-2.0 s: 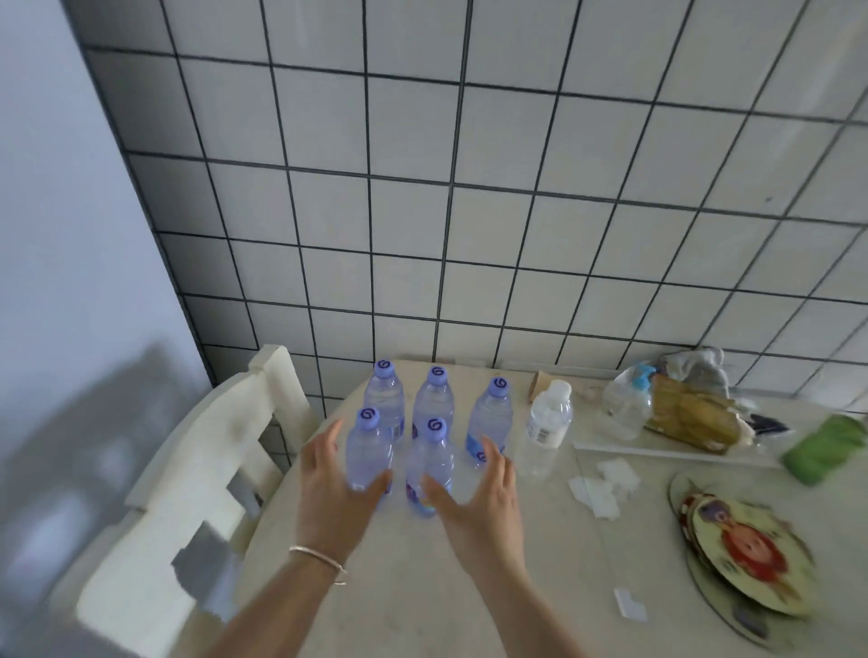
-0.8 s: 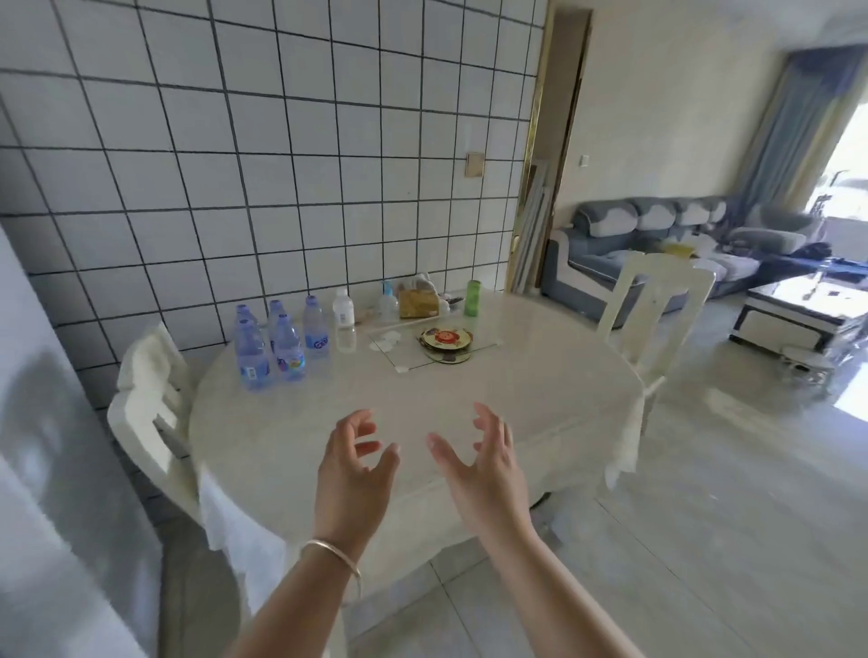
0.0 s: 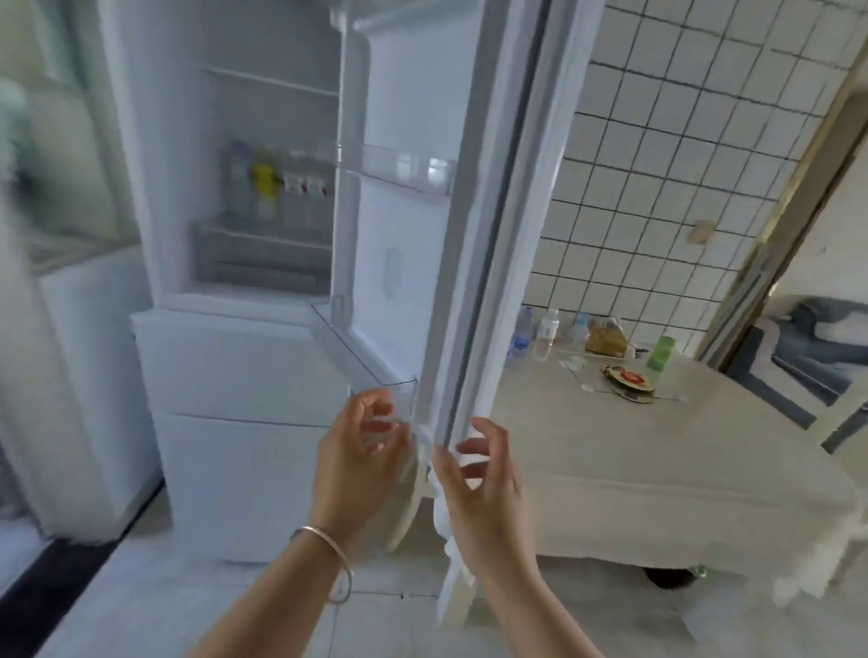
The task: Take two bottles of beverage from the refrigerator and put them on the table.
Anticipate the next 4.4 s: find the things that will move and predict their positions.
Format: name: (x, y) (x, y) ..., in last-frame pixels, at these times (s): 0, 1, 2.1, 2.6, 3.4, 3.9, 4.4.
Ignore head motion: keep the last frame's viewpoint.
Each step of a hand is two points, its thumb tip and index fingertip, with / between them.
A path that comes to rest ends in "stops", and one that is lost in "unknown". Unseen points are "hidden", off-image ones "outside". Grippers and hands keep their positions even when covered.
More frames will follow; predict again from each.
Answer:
clear bottle with plain blue cap: (239, 183) (239, 183) (237, 167) (232, 172) (213, 182) (260, 223) (446, 342)
yellow-label drink bottle with yellow cap: (266, 186) (266, 186) (265, 185) (257, 179) (251, 188) (289, 223) (550, 401)
left hand: (406, 425)/(396, 399) (179, 209)/(172, 195) (234, 161)/(233, 167) (240, 170)/(229, 176) (216, 176)/(216, 184) (245, 204)/(274, 226) (442, 321)/(469, 339)
right hand: (432, 443)/(461, 417) (215, 216)/(235, 214) (250, 192)/(266, 189) (239, 180)/(263, 183) (235, 186)/(255, 187) (276, 214)/(305, 219) (512, 369)/(562, 405)

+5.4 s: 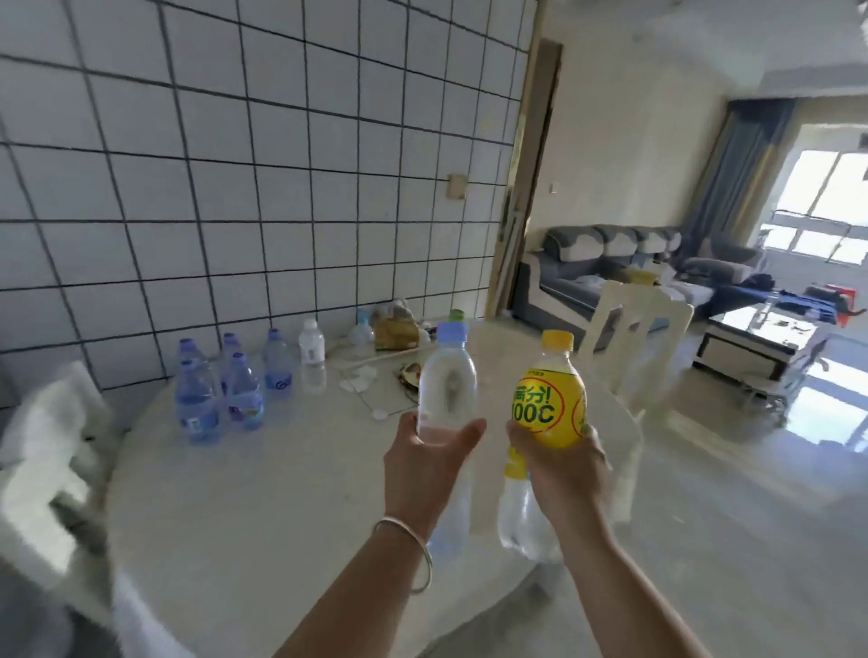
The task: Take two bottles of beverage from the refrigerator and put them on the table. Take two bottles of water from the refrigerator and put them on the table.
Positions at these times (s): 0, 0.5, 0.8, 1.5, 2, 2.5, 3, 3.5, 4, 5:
clear bottle with plain blue cap: (446, 421) (338, 368) (303, 350) (278, 375) (282, 377) (282, 377) (282, 377) (282, 377) (282, 377) hidden
yellow-label drink bottle with yellow cap: (545, 431) (388, 359) (345, 344) (317, 363) (318, 369) (318, 369) (318, 369) (318, 369) (318, 369) hidden
left hand: (481, 418)/(449, 423) (358, 366)/(328, 372) (318, 354)/(295, 357) (297, 377)/(269, 376) (305, 381)/(276, 384) (310, 371)/(277, 363) (319, 448)/(260, 439) outside unknown
right hand: (515, 414)/(548, 423) (370, 363)/(392, 364) (329, 354)/(350, 351) (302, 379)/(321, 370) (312, 394)/(334, 378) (326, 364)/(345, 347) (346, 428)/(360, 377) outside/(354, 629) unknown

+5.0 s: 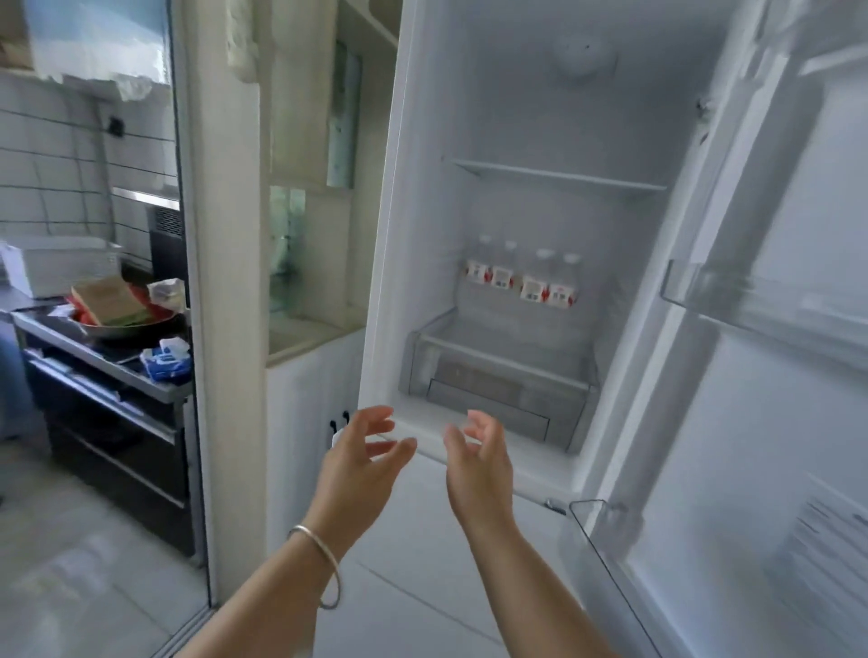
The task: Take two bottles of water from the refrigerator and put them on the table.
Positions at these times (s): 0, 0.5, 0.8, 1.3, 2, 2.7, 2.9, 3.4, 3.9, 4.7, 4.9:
water bottle with white cap and red-white label: (534, 290) (534, 290) (534, 290) (534, 290) (528, 286) (496, 344) (511, 382) hidden hidden hidden outside
water bottle with white cap and red-white label: (563, 296) (563, 296) (563, 296) (563, 296) (557, 294) (539, 369) (555, 426) hidden hidden hidden hidden
left hand: (409, 435)/(396, 409) (464, 327)/(459, 314) (504, 313)/(501, 308) (543, 288)/(523, 272) (542, 289)/(528, 275) (508, 343)/(521, 341) (530, 377)/(548, 383) unknown
right hand: (450, 422)/(467, 407) (493, 326)/(509, 324) (522, 312)/(541, 313) (553, 294)/(585, 295) (542, 292)/(560, 291) (531, 358)/(558, 363) (551, 405)/(594, 414) unknown

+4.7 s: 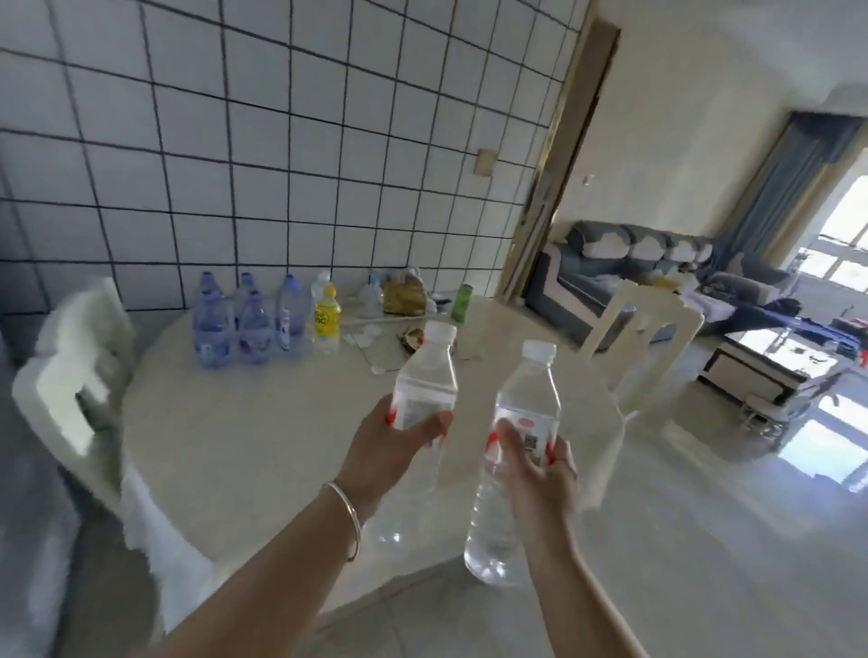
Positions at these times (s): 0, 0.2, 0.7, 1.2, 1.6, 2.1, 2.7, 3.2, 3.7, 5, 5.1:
water bottle with white cap and red-white label: (419, 425) (370, 402) (260, 336) (218, 333) (216, 342) (212, 344) (217, 341) (217, 341) (217, 341) hidden hidden
water bottle with white cap and red-white label: (517, 454) (453, 395) (313, 324) (264, 323) (264, 333) (265, 334) (264, 339) (264, 339) (264, 339) hidden hidden
left hand: (449, 410)/(437, 406) (391, 383)/(383, 391) (279, 332)/(264, 337) (236, 333)/(213, 330) (232, 349)/(213, 335) (234, 348)/(209, 344) (227, 343)/(190, 321) (274, 403)/(235, 380) (242, 578)/(197, 532) unknown
right hand: (496, 418)/(517, 426) (438, 375)/(449, 382) (300, 326)/(311, 328) (248, 333)/(264, 319) (249, 344)/(265, 326) (249, 347)/(264, 329) (274, 324)/(297, 303) (308, 385)/(326, 352) (279, 542)/(312, 462) unknown

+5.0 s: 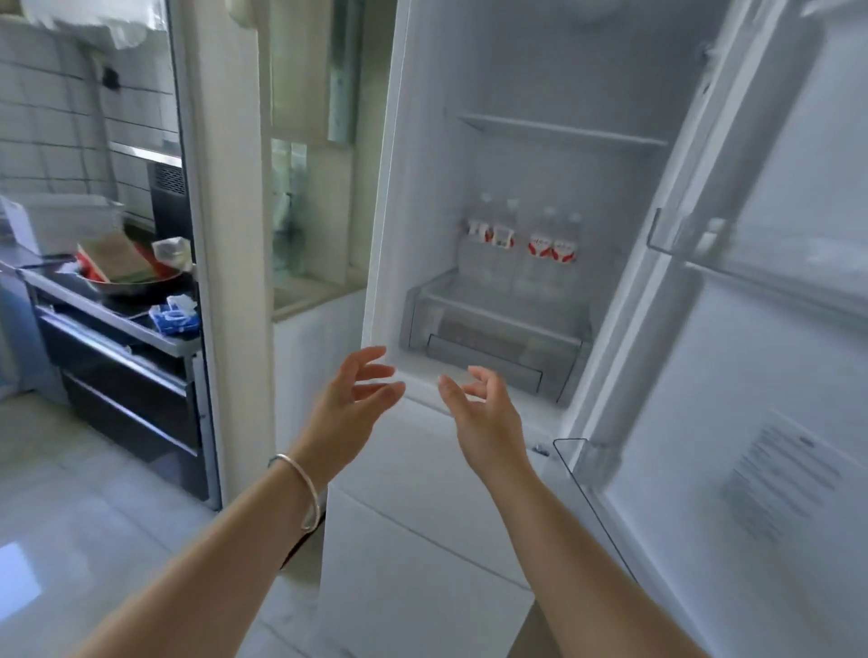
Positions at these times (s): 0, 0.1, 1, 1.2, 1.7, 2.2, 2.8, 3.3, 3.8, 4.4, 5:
water bottle with white cap and red-white label: (480, 233) (480, 233) (480, 233) (480, 233) (479, 233) (483, 236) (474, 229) (470, 272) (553, 421) hidden hidden
water bottle with white cap and red-white label: (505, 237) (505, 237) (505, 237) (505, 237) (505, 241) (507, 241) (513, 235) (516, 292) (659, 530) hidden hidden
left hand: (401, 381)/(391, 349) (402, 353)/(395, 324) (469, 260)/(467, 247) (478, 252)/(471, 244) (490, 234)/(477, 230) (496, 236)/(487, 239) (487, 221)/(485, 230) (476, 263)/(484, 279) (569, 418)/(595, 436) unknown
right hand: (444, 373)/(468, 361) (438, 349)/(461, 342) (483, 256)/(499, 261) (487, 250)/(507, 254) (484, 240)/(512, 244) (489, 244)/(505, 242) (491, 234)/(509, 232) (490, 281)/(525, 298) (613, 478)/(688, 515) unknown

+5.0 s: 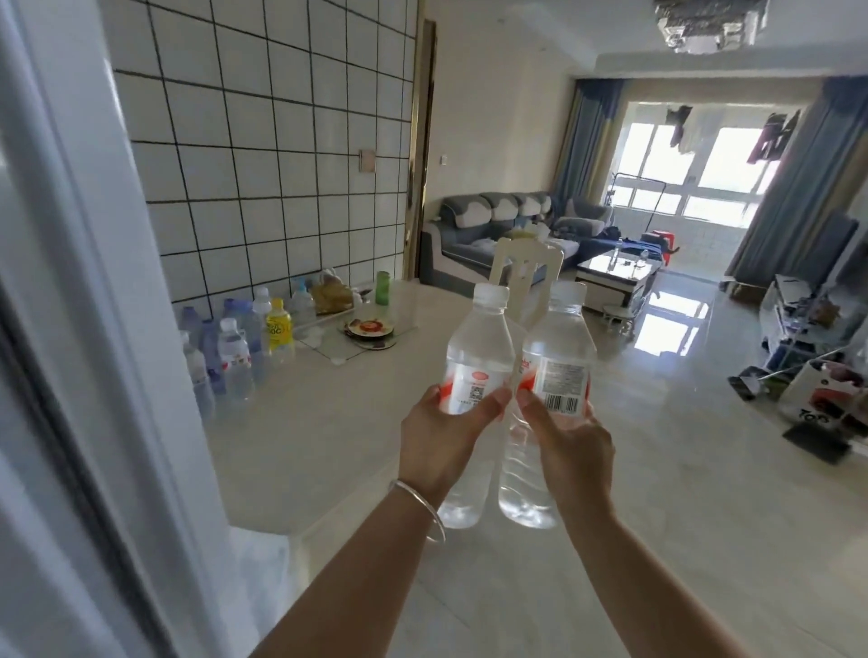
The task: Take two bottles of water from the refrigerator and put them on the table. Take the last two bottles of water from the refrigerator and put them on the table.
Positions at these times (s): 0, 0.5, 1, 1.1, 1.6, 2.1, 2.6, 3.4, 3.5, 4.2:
water bottle with white cap and red-white label: (475, 397) (402, 312) (334, 301) (318, 303) (283, 326) (273, 339) (269, 342) stops
water bottle with white cap and red-white label: (551, 399) (444, 300) (369, 287) (354, 292) (313, 313) (300, 331) (294, 335) stops
left hand: (507, 391)/(483, 397) (422, 300)/(402, 314) (349, 291)/(332, 302) (335, 295)/(319, 307) (299, 333)/(281, 327) (293, 337)/(272, 338) (288, 339)/(266, 338) (305, 331)/(285, 340) (311, 335)/(295, 338) (351, 393)/(334, 392)
right hand: (518, 388)/(545, 390) (426, 300)/(434, 302) (355, 295)/(363, 293) (340, 302)/(348, 300) (301, 325)/(311, 321) (290, 345)/(297, 337) (286, 350)/(294, 339) (317, 329)/(323, 322) (326, 329)/(329, 321) (368, 380)/(350, 363)

